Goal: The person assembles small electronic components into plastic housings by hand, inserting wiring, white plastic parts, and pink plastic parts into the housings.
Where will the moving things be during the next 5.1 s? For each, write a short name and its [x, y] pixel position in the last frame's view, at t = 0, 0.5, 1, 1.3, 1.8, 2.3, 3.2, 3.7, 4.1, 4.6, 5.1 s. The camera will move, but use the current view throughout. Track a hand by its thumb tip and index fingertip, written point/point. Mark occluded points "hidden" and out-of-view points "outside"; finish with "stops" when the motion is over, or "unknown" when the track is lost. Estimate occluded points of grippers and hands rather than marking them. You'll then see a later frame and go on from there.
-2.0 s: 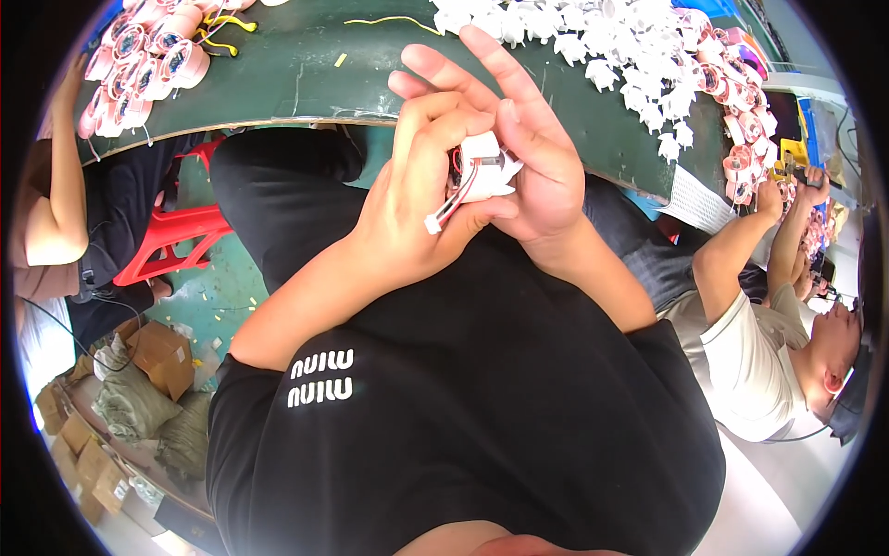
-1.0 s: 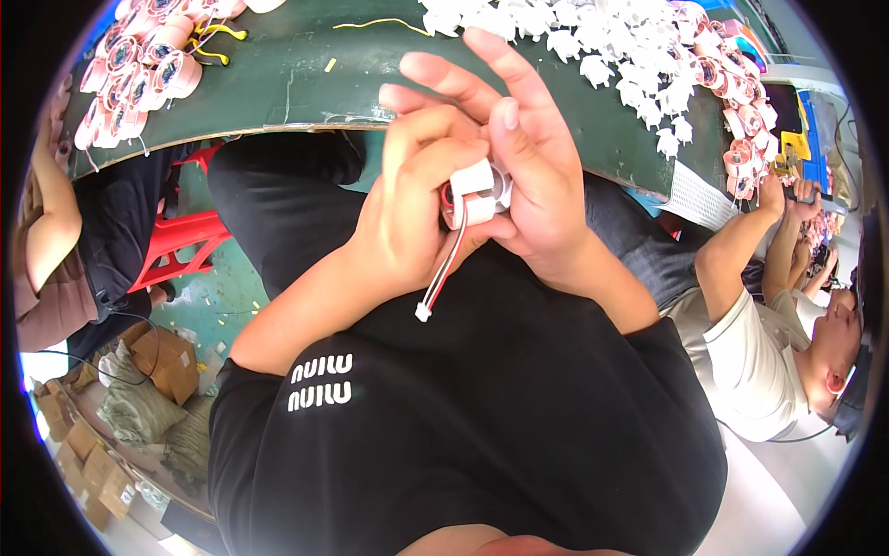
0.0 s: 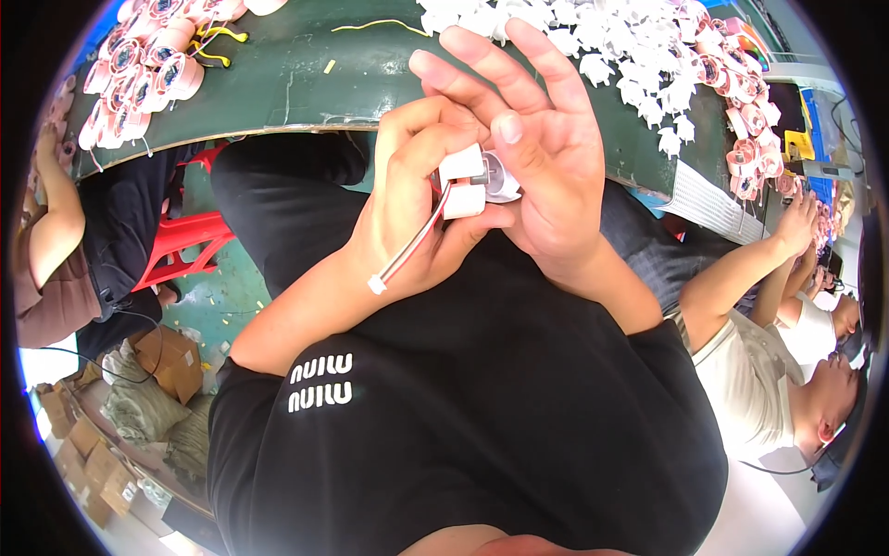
pink motor housing with wire: [463, 181] [477, 183] [451, 174] [457, 182] [462, 184] [468, 183] [342, 158] [222, 95] outside outside outside
white plastic fan impeller: [500, 177] [506, 177] [494, 178] [492, 178] [490, 182] [499, 177] [351, 149] [240, 71] outside outside hidden
left hand: [505, 208]/[483, 127] [512, 214]/[489, 134] [503, 216]/[452, 113] [507, 223]/[458, 120] [499, 209]/[468, 123] [489, 205]/[478, 129] [379, 177]/[347, 110] [236, 90]/[221, 53] outside outside [454, 13]/outside
right hand: [509, 108]/[506, 19] [625, 114]/[508, 24] [506, 116]/[536, 15] [501, 114]/[528, 23] [505, 119]/[505, 42] [546, 116]/[505, 36] [324, 100]/[307, 49] outside outside outside outside

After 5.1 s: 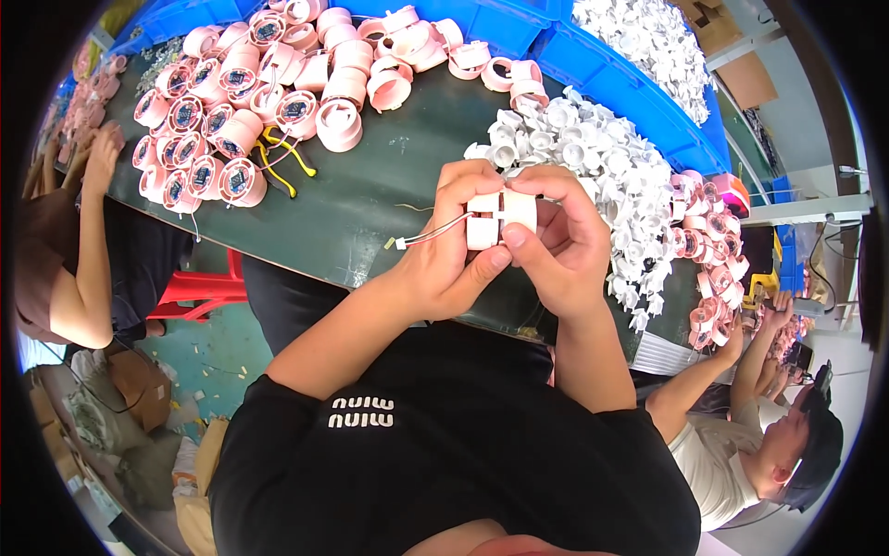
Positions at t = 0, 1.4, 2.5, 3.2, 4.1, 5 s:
pink motor housing with wire: [483, 222] [456, 286] hidden hidden hidden hidden
pink plastic ring cover: [520, 217] [482, 285] hidden hidden hidden hidden
pink motor housing with wire: hidden hidden [535, 281] [452, 267] [476, 269] [483, 295]
white plastic fan impeller: hidden hidden hidden [539, 229] [504, 266] [505, 297]
left hand: [505, 249]/[494, 176] [469, 309]/[491, 255] [419, 262]/[418, 183] [443, 264]/[472, 227] [494, 286]/[485, 232] [495, 327]/[521, 261]
right hand: [505, 229]/[518, 187] [532, 217]/[545, 178] [585, 268]/[576, 250] [522, 254]/[539, 220] [512, 279]/[511, 245] [497, 300]/[483, 260]

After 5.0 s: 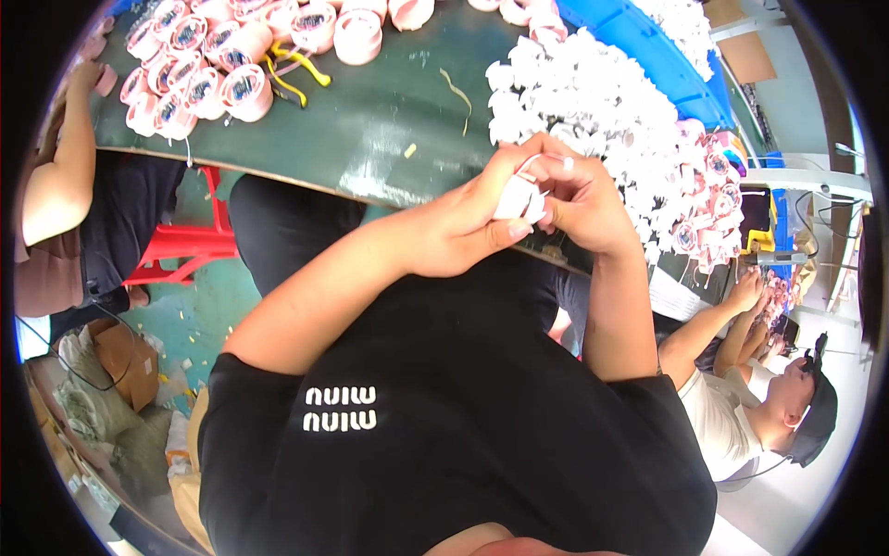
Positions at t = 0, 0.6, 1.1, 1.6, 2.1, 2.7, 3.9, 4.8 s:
pink motor housing with wire: [515, 200] [432, 65] [457, 74] [481, 97] [485, 98] [485, 97] [519, 165] hidden
white plastic fan impeller: [536, 206] [456, 56] [486, 69] [506, 92] hidden hidden hidden hidden
pink plastic ring cover: [549, 32] [544, 22] [581, 38] [530, 86] [521, 94] [518, 95] [536, 172] hidden
left hand: [531, 233]/[553, 169] [460, 65]/[442, 35] [487, 90]/[471, 48] [504, 115]/[486, 60] [503, 124]/[501, 63] [506, 121]/[502, 62] [526, 198]/[537, 128] [163, 11]/[141, 10]
right hand: [525, 212]/[510, 170] [516, 18]/[565, 14] [606, 31]/[583, 21] [522, 105]/[526, 55] [519, 110]/[528, 69] [517, 112]/[522, 74] [595, 99]/[508, 80] [698, 218]/[712, 217]

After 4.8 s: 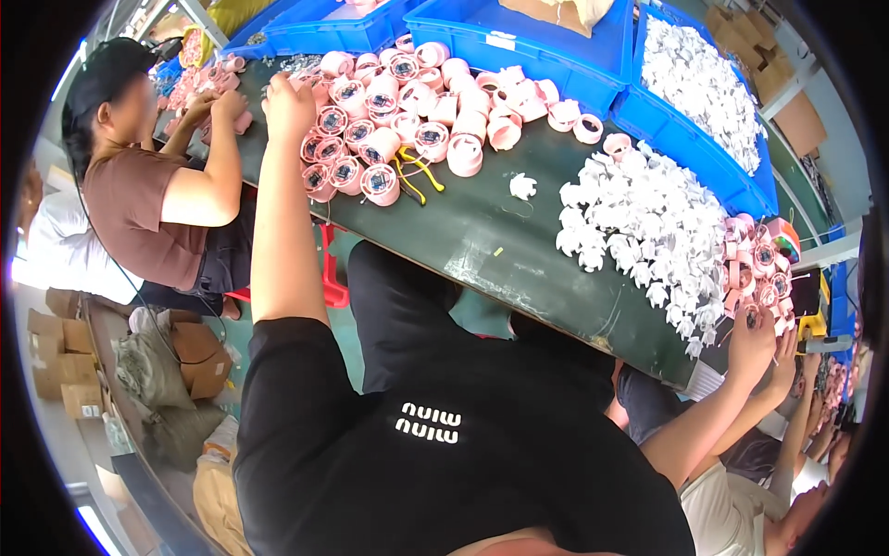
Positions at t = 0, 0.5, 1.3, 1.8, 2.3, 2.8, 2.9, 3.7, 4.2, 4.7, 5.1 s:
pink motor housing with wire: hidden [632, 248] [469, 197] [514, 202] [516, 203] [514, 204] [512, 205] [488, 198] [512, 196] [510, 194] [546, 219]
white plastic fan impeller: [522, 186] [522, 186] [531, 183] [544, 187] [542, 189] [543, 188] [540, 188] [504, 188] [531, 190] [531, 188] [565, 217]
pink plastic ring cover: [617, 145] [617, 145] [617, 145] [617, 145] [617, 145] [617, 145] [617, 145] [617, 145] [623, 145] [598, 153] [582, 219]
left hand: [310, 84]/[288, 74] [390, 117]/[387, 98] [444, 192]/[468, 169] [538, 216]/[506, 170] [538, 219]/[505, 174] [539, 217]/[501, 174] [538, 217]/[501, 174] [512, 204]/[494, 167] [520, 201]/[515, 168] [525, 204]/[517, 169] [562, 239]/[556, 188]
right hand: [746, 312]/[760, 309] [634, 272]/[653, 216] [531, 198]/[523, 162] [548, 190]/[536, 165] [542, 198]/[537, 171] [542, 201]/[539, 173] [541, 204]/[537, 174] [513, 216]/[504, 185] [617, 146]/[634, 124] [596, 172]/[600, 134] [575, 239]/[573, 183]

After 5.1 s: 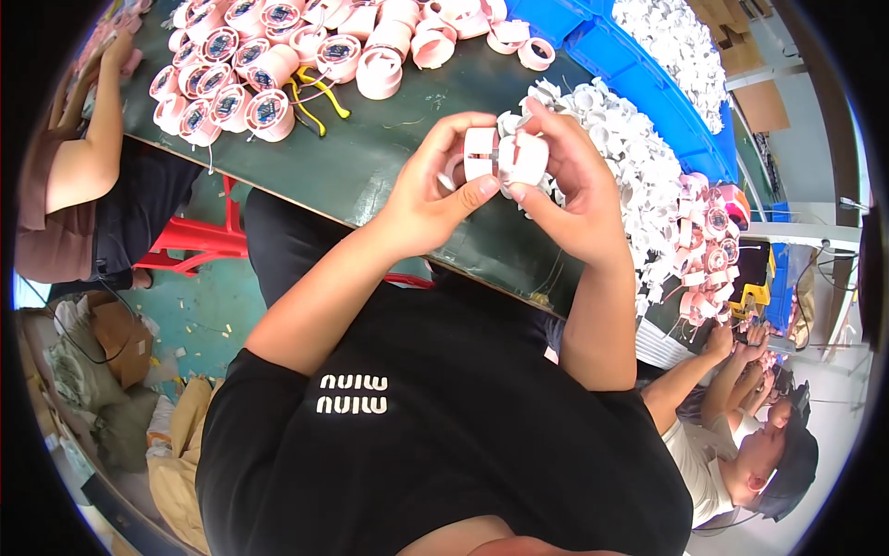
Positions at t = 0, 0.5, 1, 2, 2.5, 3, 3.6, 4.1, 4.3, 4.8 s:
pink motor housing with wire: [481, 156] [485, 167] [485, 169] [523, 237] hidden hidden hidden hidden hidden hidden
pink plastic ring cover: [528, 158] [519, 165] [519, 167] [534, 239] hidden hidden hidden hidden hidden hidden
pink motor housing with wire: hidden hidden hidden hidden hidden [724, 237] [446, 171] [441, 146] [464, 158] [502, 159]
white plastic fan impeller: hidden hidden hidden hidden hidden hidden hidden [541, 117] [570, 128] [539, 143]
left hand: [501, 183]/[495, 118] [503, 196]/[506, 135] [504, 198]/[508, 139] [520, 261]/[542, 190] [210, 61]/[188, 28] [210, 22]/[201, 9] [464, 208]/[455, 128] [461, 156]/[461, 110] [465, 148]/[485, 125] [520, 200]/[510, 115]
right hand: [517, 183]/[522, 113] [516, 188]/[523, 138] [514, 191]/[523, 139] [604, 167]/[496, 127] [682, 239]/[692, 236] [708, 236]/[722, 238] [468, 202]/[476, 155] [532, 133]/[540, 104] [559, 116]/[569, 115] [547, 133]/[507, 101]

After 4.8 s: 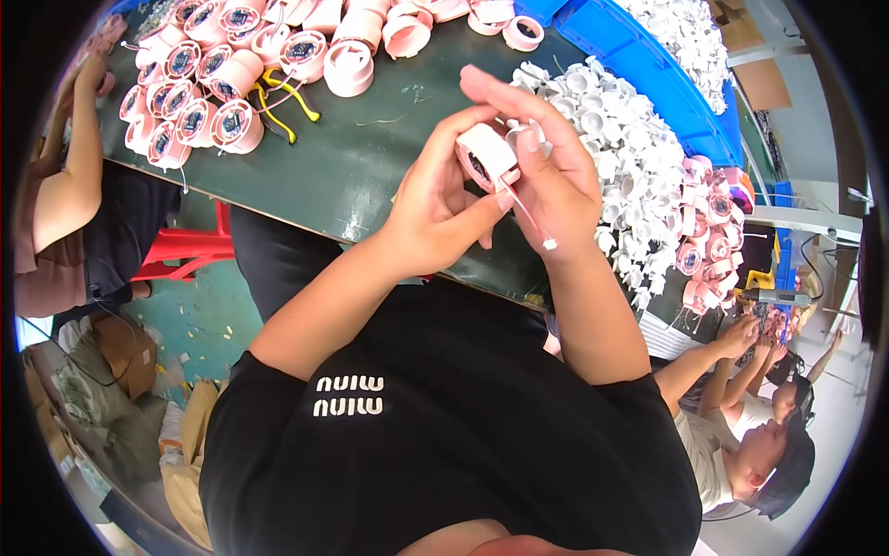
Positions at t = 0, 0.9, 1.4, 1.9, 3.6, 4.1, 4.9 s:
pink motor housing with wire: [486, 156] [482, 156] [482, 155] [487, 162] [401, 132] [463, 157] [480, 163]
white plastic fan impeller: [526, 138] [514, 137] [517, 142] [520, 154] [426, 124] [492, 151] hidden
pink plastic ring cover: [524, 32] [524, 32] [524, 32] [524, 32] [543, 31] [521, 157] [516, 164]
left hand: [508, 200]/[494, 105] [486, 187]/[486, 110] [493, 196]/[483, 108] [507, 205]/[487, 110] [394, 127]/[419, 97] [479, 172]/[481, 120] [493, 183]/[498, 129]
right hand: [535, 127]/[489, 91] [531, 125]/[502, 69] [532, 138]/[510, 62] [541, 159]/[516, 74] [537, 40]/[546, 17] [511, 179]/[519, 124] [503, 192]/[508, 137]

